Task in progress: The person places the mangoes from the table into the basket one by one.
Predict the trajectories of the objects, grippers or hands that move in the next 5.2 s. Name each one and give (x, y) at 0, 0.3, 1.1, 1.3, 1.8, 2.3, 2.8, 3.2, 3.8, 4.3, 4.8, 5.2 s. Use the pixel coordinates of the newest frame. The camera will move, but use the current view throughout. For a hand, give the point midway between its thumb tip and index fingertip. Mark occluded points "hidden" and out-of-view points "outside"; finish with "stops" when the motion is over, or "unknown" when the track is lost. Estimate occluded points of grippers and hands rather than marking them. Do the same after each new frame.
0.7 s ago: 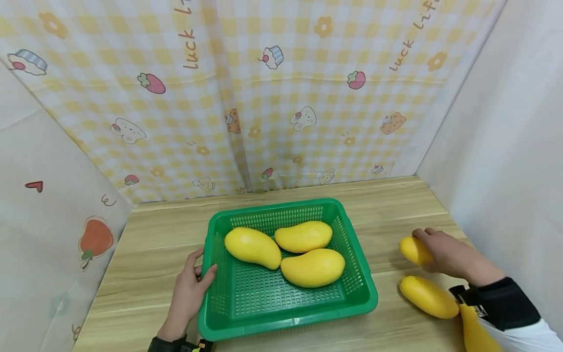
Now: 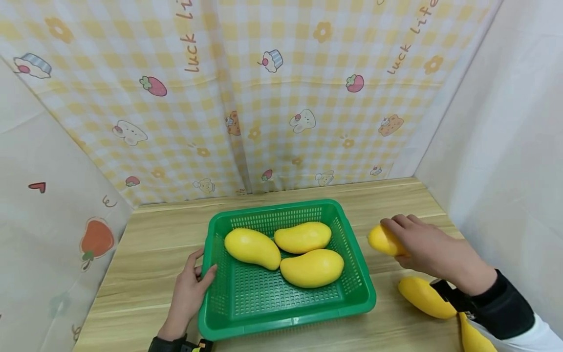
small orange-yellow mango: (388, 242) (373, 245) (318, 256) (306, 258) (284, 262) (262, 266) (249, 268) (242, 272) (243, 278) (244, 279) (246, 281) (251, 278)
right hand: (388, 245) (372, 248) (318, 259) (307, 260) (282, 265) (262, 268) (244, 269) (234, 271) (231, 275) (235, 277) (237, 286) (260, 273)

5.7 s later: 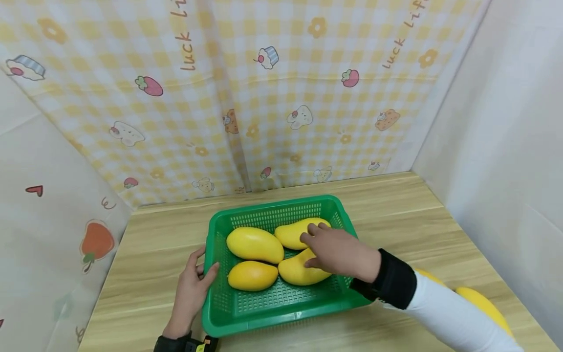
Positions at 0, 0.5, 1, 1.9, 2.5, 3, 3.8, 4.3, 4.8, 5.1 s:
medium oval orange-yellow mango: (428, 278) (428, 278) (428, 278) (423, 288) (423, 288) (422, 292) (409, 255) (375, 252) (341, 250) (318, 260)
right hand: (303, 258) (353, 252) (392, 258) (417, 285) (418, 286) (416, 288) (405, 257) (369, 253) (334, 251) (314, 260)

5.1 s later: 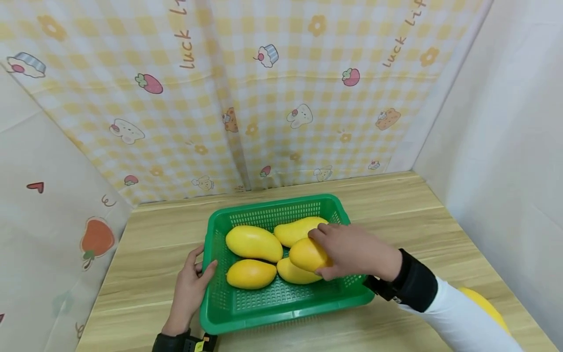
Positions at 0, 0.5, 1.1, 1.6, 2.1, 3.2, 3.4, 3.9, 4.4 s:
medium oval orange-yellow mango: (315, 256) (292, 270) (265, 288) (251, 298) stops
right hand: (312, 258) (288, 274) (263, 291) (249, 300) (244, 300) (239, 298) (243, 299) (256, 307) (291, 295)

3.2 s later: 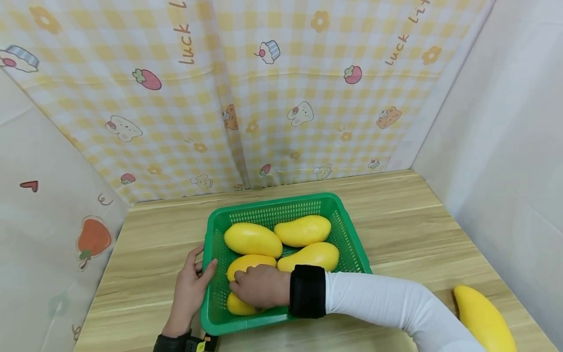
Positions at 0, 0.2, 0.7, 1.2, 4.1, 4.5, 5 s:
large curved yellow mango: (483, 320) (483, 320) (483, 320) (483, 320) (472, 314) (462, 296) (442, 272)
right hand: (240, 298) (243, 299) (258, 307) (293, 295) (476, 314) (460, 288) (438, 266)

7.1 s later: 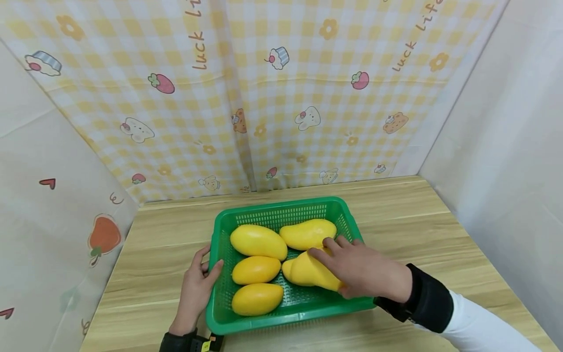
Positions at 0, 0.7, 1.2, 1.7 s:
large curved yellow mango: (320, 273) (320, 283) (322, 289) hidden
right hand: (323, 274) (319, 283) (320, 288) unknown

